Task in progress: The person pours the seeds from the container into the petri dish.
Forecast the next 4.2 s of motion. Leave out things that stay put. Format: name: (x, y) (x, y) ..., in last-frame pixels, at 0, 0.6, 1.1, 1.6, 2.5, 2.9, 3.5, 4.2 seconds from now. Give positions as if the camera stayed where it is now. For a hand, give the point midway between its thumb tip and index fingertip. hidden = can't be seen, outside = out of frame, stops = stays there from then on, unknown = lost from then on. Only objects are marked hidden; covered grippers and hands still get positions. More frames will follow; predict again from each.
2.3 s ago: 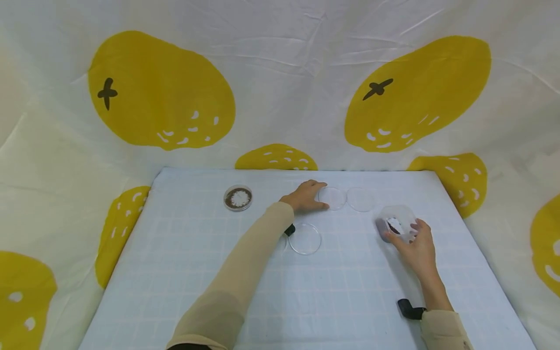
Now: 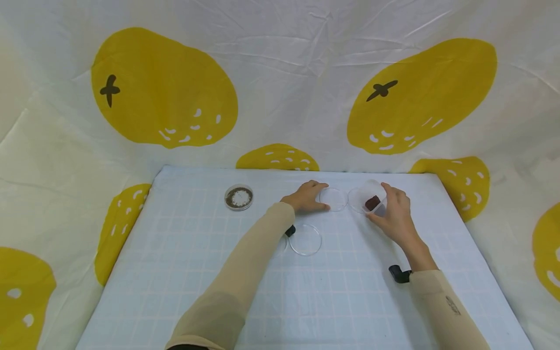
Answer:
clear plastic seed container: (374, 199) (363, 197) (358, 195) (355, 194) (353, 193) stops
right hand: (378, 201) (367, 197) (362, 198) (359, 197) stops

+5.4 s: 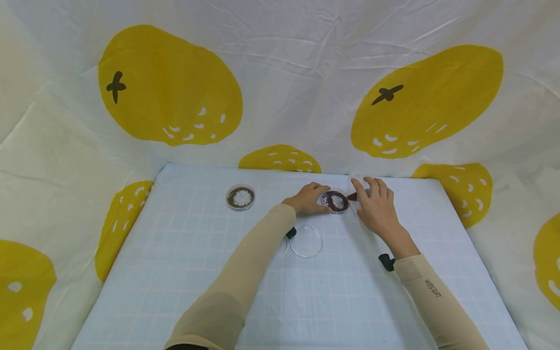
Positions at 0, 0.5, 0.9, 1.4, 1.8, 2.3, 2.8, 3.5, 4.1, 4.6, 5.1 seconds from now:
clear plastic seed container: (354, 192) (355, 194) (357, 197) (366, 199) (372, 201) (381, 205) (393, 208) (412, 211) stops
right hand: (357, 197) (359, 199) (362, 200) (371, 200) (378, 202) (389, 206) (404, 211) (424, 214) (425, 214) (425, 204) (405, 198)

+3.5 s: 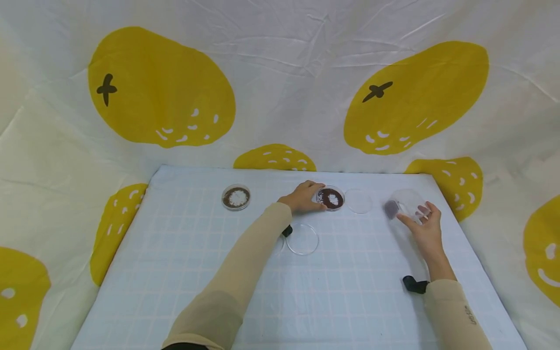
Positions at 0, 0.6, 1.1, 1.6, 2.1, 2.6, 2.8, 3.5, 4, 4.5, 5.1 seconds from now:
right hand: (417, 208) (418, 209) (418, 199) (398, 193) (376, 195) (365, 201) stops

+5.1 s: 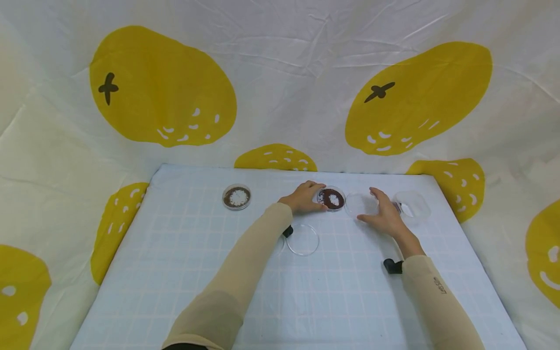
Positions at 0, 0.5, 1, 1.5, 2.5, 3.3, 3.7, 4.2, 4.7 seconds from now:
clear round petri dish lid: (360, 204) (358, 201) (354, 198) (349, 194) (339, 193) (333, 195) (330, 195) stops
right hand: (366, 203) (363, 201) (358, 194) (352, 188) (340, 189) (334, 190) (331, 192) stops

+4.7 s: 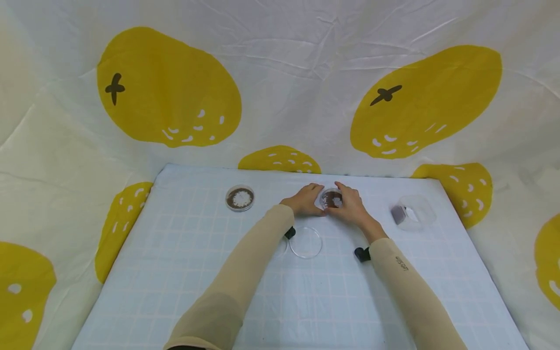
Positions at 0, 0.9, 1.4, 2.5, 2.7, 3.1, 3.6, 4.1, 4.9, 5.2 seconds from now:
clear plastic seed container: (413, 212) (413, 212) (413, 212) (413, 212) (413, 212) (413, 212) (413, 212) (411, 213) (402, 213) (386, 213)
left hand: (325, 200) (319, 204) (292, 226) (259, 248) stops
right hand: (331, 196) (338, 201) (335, 216) (352, 228) (368, 222) (396, 213) (425, 212) (423, 215) (411, 214) (395, 214)

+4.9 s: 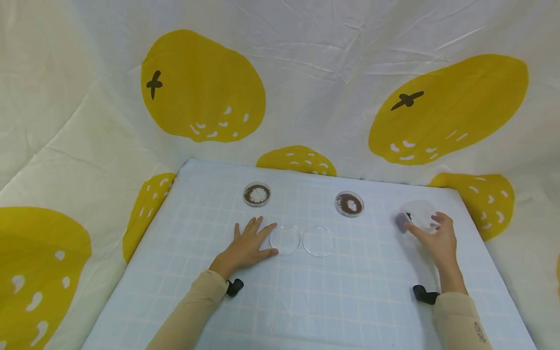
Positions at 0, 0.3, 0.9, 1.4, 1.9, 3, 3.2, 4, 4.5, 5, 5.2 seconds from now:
clear plastic seed container: (417, 219) (402, 217) (377, 215) (365, 216) (352, 218) (325, 224) (319, 224) (306, 225) (301, 225) stops
right hand: (427, 219) (411, 218) (384, 215) (368, 218) (357, 221) (326, 229) (320, 229) (307, 231) (302, 233) stops

